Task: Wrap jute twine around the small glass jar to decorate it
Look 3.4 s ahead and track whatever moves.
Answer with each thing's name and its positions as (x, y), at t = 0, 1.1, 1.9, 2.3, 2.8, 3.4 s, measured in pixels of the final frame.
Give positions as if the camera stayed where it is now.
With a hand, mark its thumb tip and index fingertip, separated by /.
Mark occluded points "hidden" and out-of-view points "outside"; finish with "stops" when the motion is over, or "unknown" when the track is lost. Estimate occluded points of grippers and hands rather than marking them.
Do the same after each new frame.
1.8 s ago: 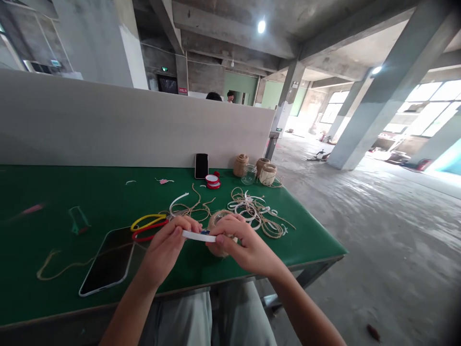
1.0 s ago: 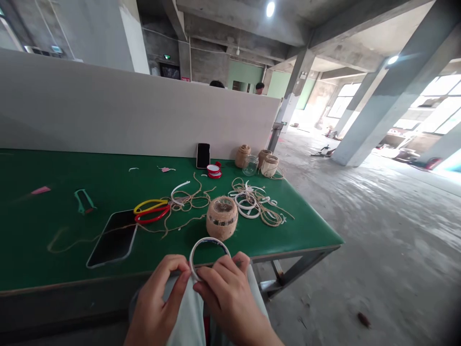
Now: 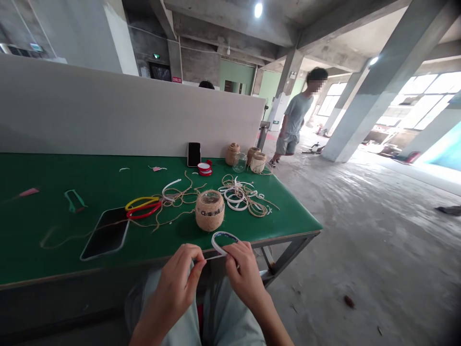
white tape roll: (225, 243) (237, 211) (241, 212) stops
white tape strip: (214, 257) hidden (206, 230) (206, 217) (204, 215) (205, 213)
left hand: (200, 262)/(203, 265) (217, 210)/(208, 184) (191, 227)/(187, 230) (196, 217)/(190, 219) (197, 214)/(191, 215) (197, 210)/(194, 210)
right hand: (230, 253)/(222, 261) (235, 220)/(231, 211) (222, 217)/(225, 201) (221, 212)/(214, 205) (214, 215)/(213, 205) (215, 215)/(212, 207)

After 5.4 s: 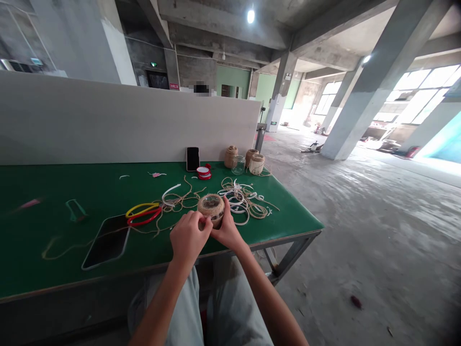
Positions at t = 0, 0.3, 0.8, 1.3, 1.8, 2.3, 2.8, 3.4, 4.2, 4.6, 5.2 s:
twine-wrapped glass jar: (211, 210) (209, 210) (208, 211) (209, 210) (208, 210) (208, 210) (208, 210) (208, 210) (208, 214) (209, 218) (207, 218)
white tape strip: hidden hidden hidden hidden hidden hidden hidden hidden (193, 211) (187, 216) (182, 219)
left hand: (207, 219)/(202, 224) (201, 219)/(199, 224) (198, 217)/(196, 224) (201, 218)/(195, 222) (200, 218)/(196, 223) (199, 217)/(196, 223) (199, 220)/(195, 224) (199, 221)/(198, 220) (183, 211)/(182, 213) (168, 197)/(169, 204) (169, 213)/(175, 213)
right hand: (206, 226)/(225, 196) (203, 224)/(220, 201) (199, 225)/(220, 202) (201, 224)/(220, 203) (201, 223)/(219, 203) (201, 223)/(220, 202) (202, 224)/(220, 203) (202, 224)/(220, 203) (202, 227)/(220, 203) (206, 236)/(224, 200) (213, 220)/(214, 204)

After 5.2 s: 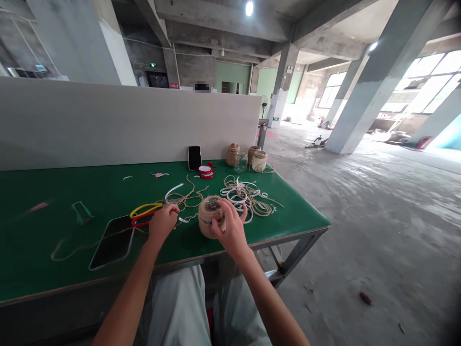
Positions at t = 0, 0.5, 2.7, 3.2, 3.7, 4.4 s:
length of jute twine: (117, 233) (117, 233) (194, 172) (194, 180) (188, 186) (183, 198)
left hand: (173, 212)/(178, 212) (189, 197)/(192, 199) unknown
right hand: (216, 219)/(217, 202) (217, 219)/(215, 207) (278, 144)/(280, 146) (293, 154)/(295, 161) (251, 163)/(252, 169) (199, 196)/(204, 203)

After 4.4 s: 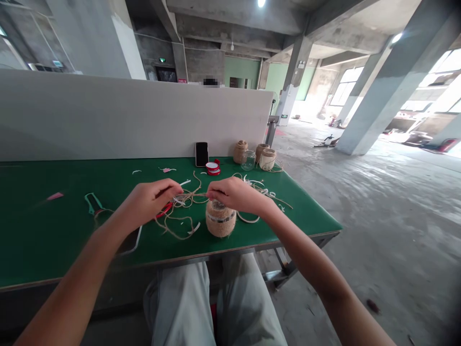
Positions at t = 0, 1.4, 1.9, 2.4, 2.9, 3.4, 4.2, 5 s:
length of jute twine: (191, 194) (201, 244) (201, 261) (196, 266) (182, 248) (203, 251) stops
left hand: (185, 193)/(185, 195) (212, 210)/(213, 208) (215, 220)/(215, 224) (218, 219)/(217, 222) (219, 219)/(216, 223) (214, 216)/(215, 207) stops
right hand: (207, 193)/(213, 201) (213, 209)/(215, 213) (230, 216)/(220, 207) (226, 215)/(219, 209) (226, 216)/(219, 211) (229, 216)/(224, 205) (217, 226)/(235, 195) (225, 216)/(237, 193)

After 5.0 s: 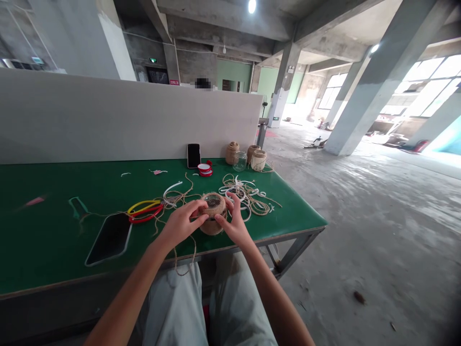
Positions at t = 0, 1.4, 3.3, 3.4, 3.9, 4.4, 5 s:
length of jute twine: (194, 250) (192, 244) (190, 242) (189, 241) (187, 240) (185, 243) (177, 245)
left hand: (206, 215)/(207, 208) (200, 211)/(201, 196) (206, 217)/(203, 199) (205, 217)/(203, 199) (203, 214)/(200, 199) (203, 214)/(200, 194) (200, 215)/(198, 196)
right hand: (216, 215)/(228, 193) (215, 227)/(229, 197) (214, 230)/(229, 197) (215, 229)/(227, 196) (217, 229)/(227, 197) (206, 228)/(230, 200) (215, 230)/(225, 194)

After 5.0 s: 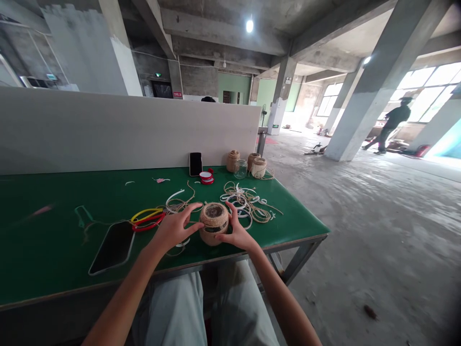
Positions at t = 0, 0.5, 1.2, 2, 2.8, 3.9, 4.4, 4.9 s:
length of jute twine: (179, 253) (178, 253) (177, 253) (175, 253) (197, 220) stops
left hand: (201, 223)/(200, 204) (199, 225)/(197, 216) (194, 220)/(198, 219) (196, 214)/(201, 213) (192, 219)/(194, 221) (194, 219)/(190, 224) (194, 215)/(191, 220) (198, 216)/(195, 221)
right hand: (216, 237)/(226, 202) (208, 239)/(230, 205) (215, 238)/(231, 204) (207, 236)/(236, 207) unknown

